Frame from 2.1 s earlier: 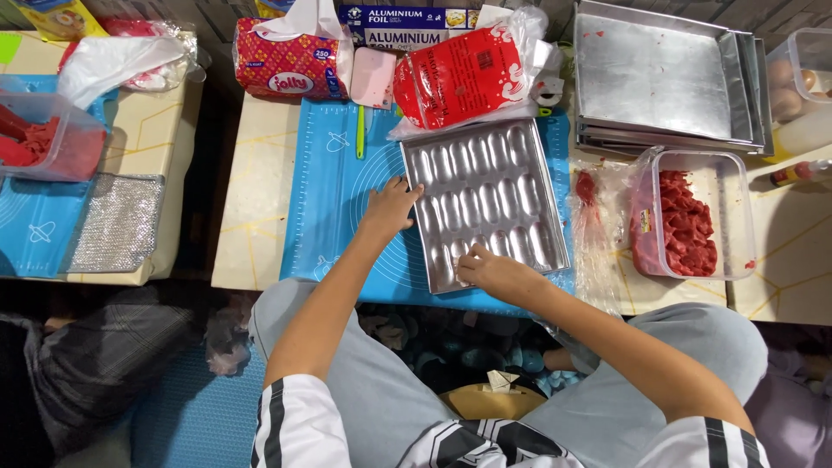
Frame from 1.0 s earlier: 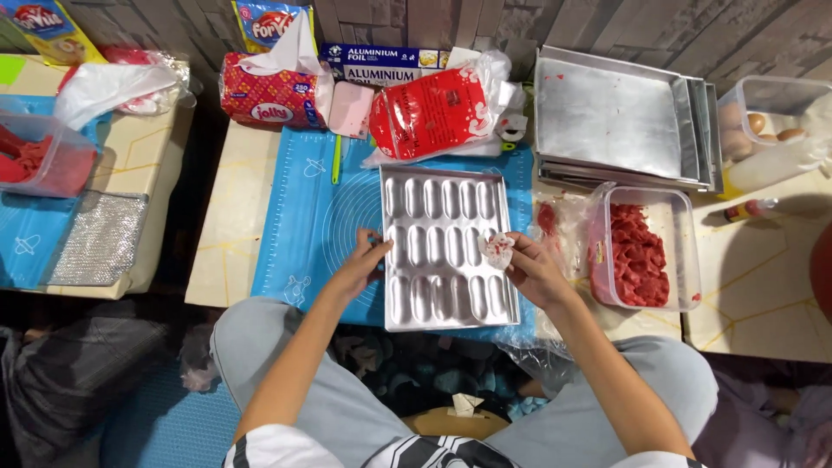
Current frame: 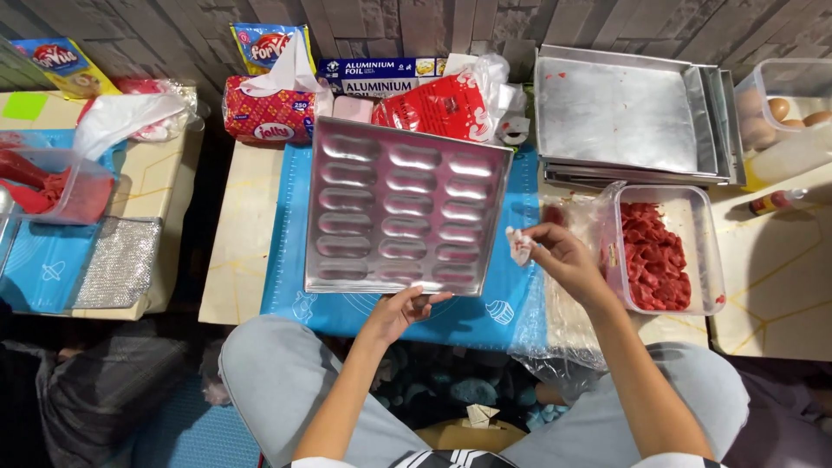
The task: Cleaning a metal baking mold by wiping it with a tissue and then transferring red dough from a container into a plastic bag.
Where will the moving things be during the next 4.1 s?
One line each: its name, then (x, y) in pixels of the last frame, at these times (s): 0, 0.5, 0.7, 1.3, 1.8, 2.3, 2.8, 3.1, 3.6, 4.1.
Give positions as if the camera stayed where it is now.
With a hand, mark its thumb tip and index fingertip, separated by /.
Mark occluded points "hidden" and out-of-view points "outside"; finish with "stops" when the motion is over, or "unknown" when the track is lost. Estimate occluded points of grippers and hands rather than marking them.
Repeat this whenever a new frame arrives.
metal baking mold: (407, 211) (438, 225) (431, 225) (435, 236) (436, 235) (443, 242) (441, 239) (456, 248) (437, 234) (418, 224)
crumpled stained tissue: (519, 244) (477, 265) (463, 283) (495, 252) (478, 269) (505, 238) (503, 249) (526, 227) (500, 248) (472, 281)
left hand: (422, 290)/(420, 296) (442, 292)/(424, 333) (440, 304)/(426, 324) (451, 325)/(430, 345) (447, 326)/(427, 341) (457, 337)/(457, 342) (454, 331)/(461, 321) (466, 342)/(479, 337) (451, 323)/(456, 333) (434, 314)/(438, 315)
right hand: (526, 250)/(522, 235) (486, 278)/(480, 267) (466, 291)/(465, 289) (500, 258)/(501, 259) (480, 275)/(482, 274) (507, 248)/(504, 240) (501, 250)/(503, 248) (526, 233)/(530, 230) (498, 259)/(504, 245) (479, 291)/(474, 284)

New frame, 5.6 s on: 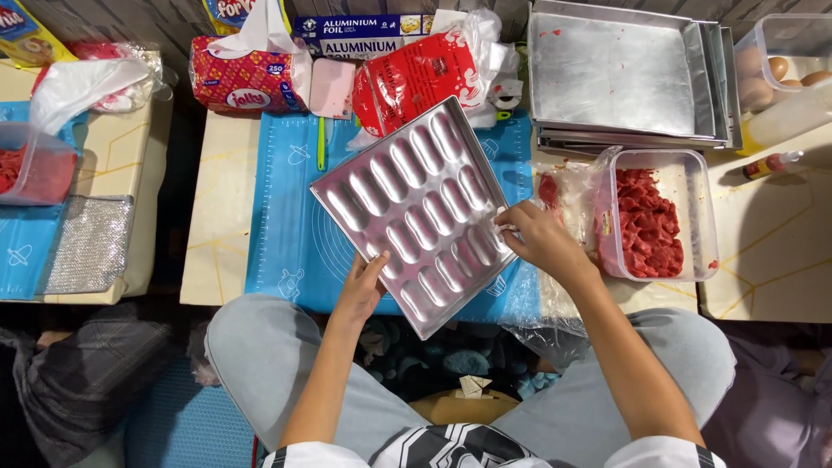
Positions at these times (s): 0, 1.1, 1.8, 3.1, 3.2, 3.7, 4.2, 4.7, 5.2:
metal baking mold: (420, 214) (405, 210) (415, 233) (431, 222) stops
crumpled stained tissue: (504, 226) (576, 162) (560, 162) stops
clear plastic piping bag: (549, 289) (549, 289) (551, 272) (479, 318) (463, 317) (445, 278) (452, 289) (460, 284) (446, 285)
left hand: (386, 255)/(377, 236) (375, 242)/(363, 222) (381, 250)/(347, 248) (457, 270)/(450, 243) (446, 252)/(442, 227) (458, 290)/(449, 248) (461, 295)/(457, 273) (458, 279)/(447, 252) (423, 260)/(429, 242)
right hand: (505, 235)/(501, 225) (573, 179)/(571, 166) (549, 208)/(560, 173) (495, 242)/(493, 229) (479, 273)/(474, 241) (479, 265)/(478, 253) (455, 317)/(454, 247) (497, 237)/(487, 239) (478, 263)/(466, 252)

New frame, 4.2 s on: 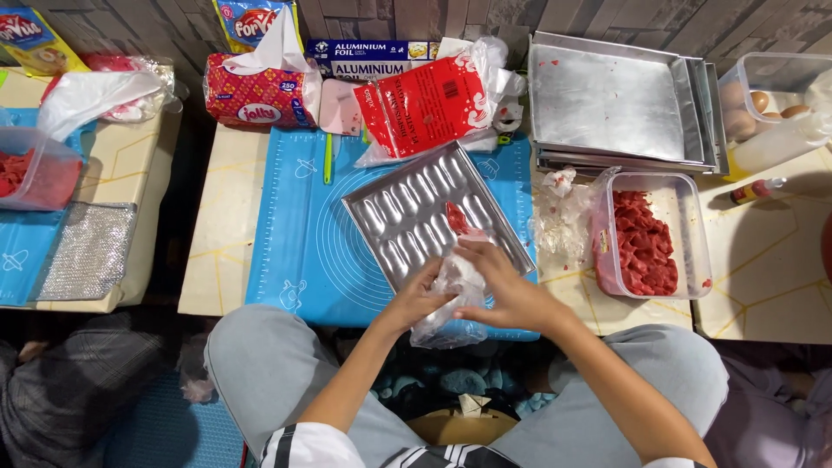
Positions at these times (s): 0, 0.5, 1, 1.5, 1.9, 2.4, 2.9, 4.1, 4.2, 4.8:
clear plastic piping bag: (455, 286) (464, 284) (450, 291) (455, 289) (465, 285) (463, 290) (351, 234) (262, 228) (263, 225) (390, 250)
green spatula: (328, 157) (328, 157) (328, 157) (328, 157) (328, 157) (328, 157) (328, 157) (329, 112) (340, 118) (683, 196)
left hand: (460, 299)/(457, 278) (457, 285)/(447, 258) (423, 268)/(429, 251) (435, 268)/(434, 248) (444, 287)/(437, 254) (437, 267)/(451, 263) (284, 228)/(322, 204) (186, 238)/(214, 212) (186, 230)/(217, 206) (353, 216)/(380, 219)
right hand: (455, 319)/(455, 251) (496, 244)/(486, 246) (477, 270)/(466, 258) (468, 275)/(469, 255) (481, 260)/(472, 241) (488, 251)/(476, 241) (489, 237)/(483, 225) (350, 117)/(355, 116) (365, 123)/(371, 136) (737, 215)/(737, 200)

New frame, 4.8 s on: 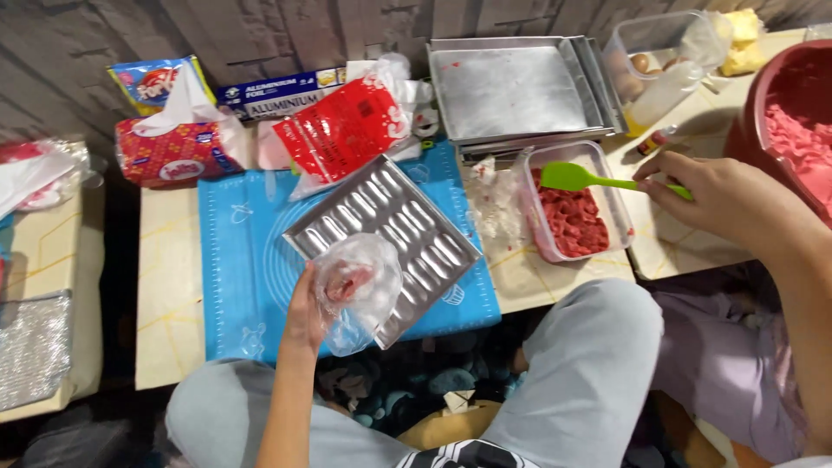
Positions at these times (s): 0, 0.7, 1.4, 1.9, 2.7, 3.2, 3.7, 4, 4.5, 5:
clear plastic piping bag: (355, 289) (513, 223) (519, 225) (481, 208) (481, 219) stops
green spatula: (608, 182) (629, 189) (607, 193) (585, 191) (615, 187) (610, 191) (614, 186) (614, 186) (611, 192) (595, 192)
clear container of red dough: (575, 202) (589, 201) (594, 207) (598, 212) (603, 212) (603, 210) (606, 207) (606, 207) (604, 209) (597, 210)
left hand: (309, 265)/(338, 261) (534, 203)/(533, 165) (548, 208)/(557, 161) (541, 211)/(541, 191) stops
right hand: (657, 191)/(654, 176) (646, 191)/(651, 185) (614, 199)/(617, 194) (610, 184)/(609, 189) (639, 179)/(643, 187) (631, 185)/(640, 191) (639, 184)/(652, 186) (640, 183)/(653, 186) (633, 190)/(635, 189) (596, 200)/(581, 186)

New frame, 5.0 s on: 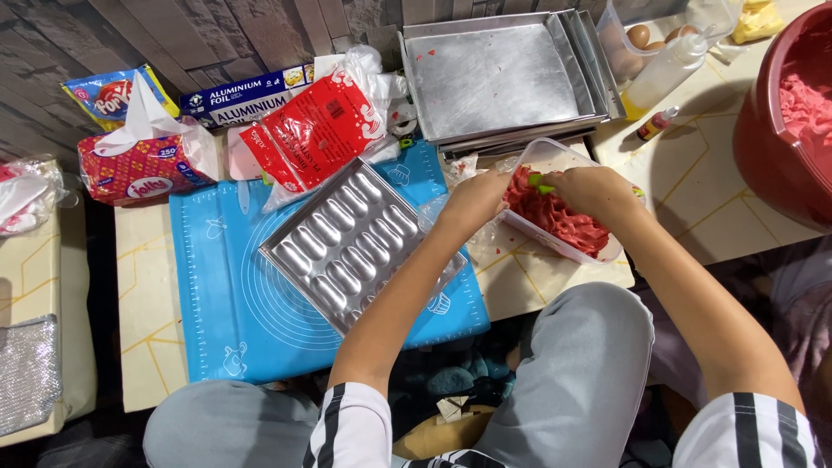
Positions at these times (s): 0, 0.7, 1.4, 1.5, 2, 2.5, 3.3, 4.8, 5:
clear plastic piping bag: (441, 218) (441, 221) (443, 219) (442, 220) (446, 219) (449, 215) (444, 223) (382, 267) (369, 295)
green spatula: (562, 185) (574, 207) (553, 208) (553, 206) (551, 193) (525, 215) (514, 195) (542, 202) (553, 200)
clear container of red dough: (563, 204) (565, 204) (568, 203) (566, 201) (561, 204) (554, 206) (551, 205) (546, 215) (546, 215)
left hand: (504, 209)/(503, 189) (504, 209)/(503, 190) (503, 211)/(502, 194) (502, 209)/(502, 192) (495, 223)/(504, 214) (489, 215)/(496, 202) (487, 218)/(493, 208) (360, 242)/(352, 220) (353, 268)/(356, 256)
right hand: (562, 193)/(547, 178) (583, 212)/(565, 203) (551, 206)/(541, 206) (545, 202)/(538, 197) (554, 198)/(553, 190) (531, 221)/(531, 216) (527, 200)/(520, 189) (529, 207)/(525, 180) (537, 205)/(531, 179)

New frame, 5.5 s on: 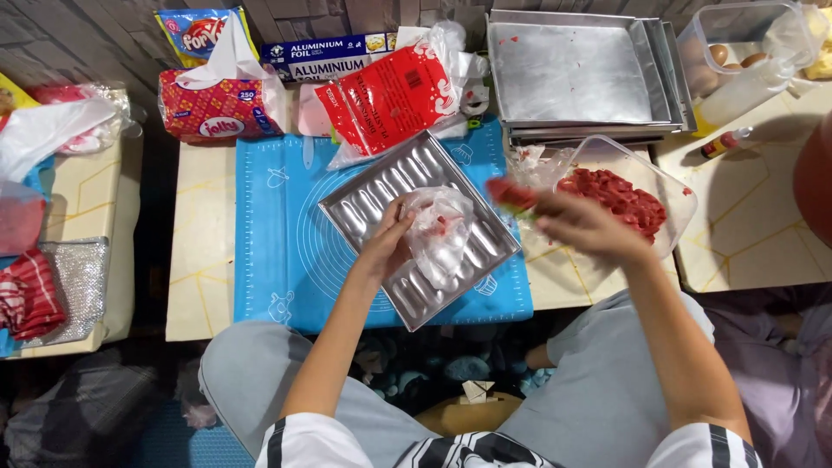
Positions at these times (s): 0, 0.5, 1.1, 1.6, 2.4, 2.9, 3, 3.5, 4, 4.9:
clear plastic piping bag: (438, 231) (452, 259) (440, 271) (433, 255) (429, 254) (427, 256) (424, 256) (430, 257) stops
green spatula: (536, 208) (486, 247) (477, 268) (655, 197) (629, 175) (624, 191) (620, 197) (613, 190) (629, 183) (612, 193)
left hand: (412, 210)/(414, 195) (438, 228)/(446, 211) (434, 238)/(451, 216) (415, 229)/(422, 217) stops
right hand: (537, 230)/(519, 209) (489, 252)/(478, 251) (482, 257)/(484, 261) (642, 196)/(641, 194) (616, 178)/(609, 180) (607, 187)/(604, 184) (599, 195)/(597, 190) (595, 187)/(594, 176) (619, 184)/(625, 171) (601, 196)/(604, 189)

